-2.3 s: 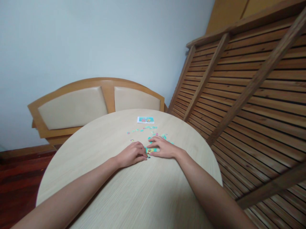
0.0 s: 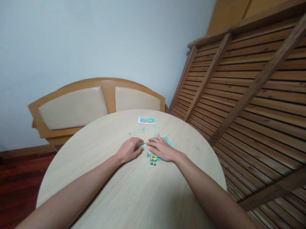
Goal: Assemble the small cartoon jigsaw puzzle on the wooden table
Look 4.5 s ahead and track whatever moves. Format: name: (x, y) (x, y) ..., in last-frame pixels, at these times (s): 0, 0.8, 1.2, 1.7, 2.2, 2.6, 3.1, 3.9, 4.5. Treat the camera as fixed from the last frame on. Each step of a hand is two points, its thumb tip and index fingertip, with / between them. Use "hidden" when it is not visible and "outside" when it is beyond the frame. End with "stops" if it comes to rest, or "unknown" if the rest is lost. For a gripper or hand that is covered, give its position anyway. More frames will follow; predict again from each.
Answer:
pale blue puzzle piece: (143, 146) (143, 147) (144, 148) (143, 147) (143, 147) (148, 149) (148, 149) hidden hidden
left hand: (143, 148)/(143, 144) (142, 149)/(146, 148) (146, 151)/(147, 148) (142, 149)/(145, 145) (139, 149)/(143, 146) (141, 151)/(145, 149) (144, 152)/(148, 151) (147, 155)/(150, 153) unknown
right hand: (149, 150)/(145, 145) (154, 158)/(151, 149) (154, 158)/(152, 148) (155, 158)/(152, 148) (152, 155)/(147, 151) (165, 141)/(161, 136) (174, 138)/(169, 135) (174, 138)/(170, 136) (171, 143)/(170, 141)

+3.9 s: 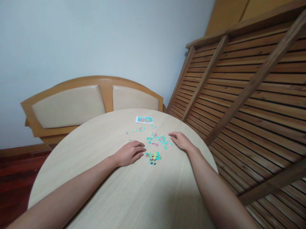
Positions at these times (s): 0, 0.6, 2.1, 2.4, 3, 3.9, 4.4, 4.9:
right hand: (171, 138)/(168, 135) (168, 142)/(167, 140) (147, 149)/(144, 143) (146, 149)/(143, 140) (147, 149)/(143, 139) (171, 147)/(171, 145) (171, 140)/(169, 138) (169, 140)/(168, 139)

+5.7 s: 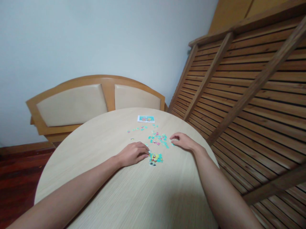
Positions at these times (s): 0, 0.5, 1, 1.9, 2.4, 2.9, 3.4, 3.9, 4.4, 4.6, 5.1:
light turquoise puzzle piece: hidden (164, 140) (163, 140) (148, 146) (148, 160) (149, 160) (149, 162) stops
left hand: (148, 156)/(150, 156) (149, 156)/(150, 156) (147, 153)/(149, 152) (150, 159)/(148, 156) (145, 161)/(148, 161) (145, 160)/(146, 162) (146, 165)/(147, 162) (147, 165)/(149, 161) (147, 164)/(149, 163) (148, 164)/(148, 165) (148, 167)/(146, 169)
right hand: (172, 142)/(170, 140) (171, 142)/(170, 142) (163, 144)/(163, 142) (151, 157)/(148, 149) (153, 164)/(150, 156) (153, 165)/(149, 158) (153, 164)/(149, 158) (153, 164)/(149, 158) (153, 165)/(149, 159) (153, 165)/(149, 159) (170, 142)/(171, 143)

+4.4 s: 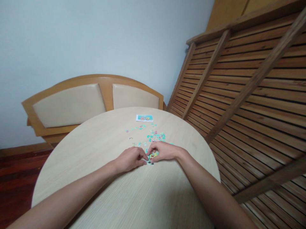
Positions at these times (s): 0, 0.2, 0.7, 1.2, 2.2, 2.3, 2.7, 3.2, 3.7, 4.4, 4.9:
left hand: (145, 163)/(148, 161) (146, 163)/(146, 164) (146, 166)/(145, 168) (146, 163)/(147, 165) (146, 166)/(151, 161) stops
right hand: (151, 163)/(148, 157) (151, 164)/(148, 157) (169, 141)/(169, 141) (172, 147)/(171, 144) (152, 144)/(151, 144) (152, 143)/(150, 143) (147, 145)/(143, 143) (148, 148)/(148, 147) stops

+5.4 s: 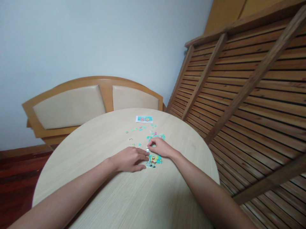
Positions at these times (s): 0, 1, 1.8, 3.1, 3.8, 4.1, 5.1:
turquoise puzzle piece: hidden (152, 142) (150, 147) (150, 149) stops
left hand: (145, 168)/(150, 164) (145, 170)/(149, 162) (145, 170)/(150, 162) (145, 170)/(150, 162) (137, 146)/(140, 144) (139, 147)/(142, 143) (142, 150)/(146, 145)
right hand: (149, 148)/(148, 148) (152, 144)/(152, 145) (152, 147)/(150, 147) (152, 148)/(150, 150) (151, 147)/(150, 148) (154, 146)/(153, 147) (144, 148)/(140, 142)

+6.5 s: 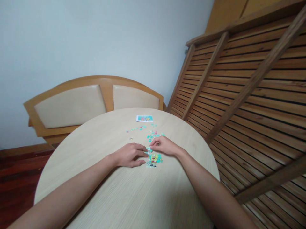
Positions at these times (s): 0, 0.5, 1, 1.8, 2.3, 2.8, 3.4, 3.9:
left hand: (145, 163)/(151, 158) (145, 163)/(150, 158) (144, 163)/(150, 158) (141, 150)/(144, 149) (133, 143)/(135, 143) (138, 144)/(138, 145) (140, 146)/(141, 145) (146, 162)/(151, 157)
right hand: (150, 149)/(150, 148) (149, 151)/(150, 151) (150, 152)/(150, 151) (150, 152)/(150, 152) (166, 138)/(163, 136) (167, 135)/(164, 133) (165, 137)/(164, 136) (167, 138)/(166, 137)

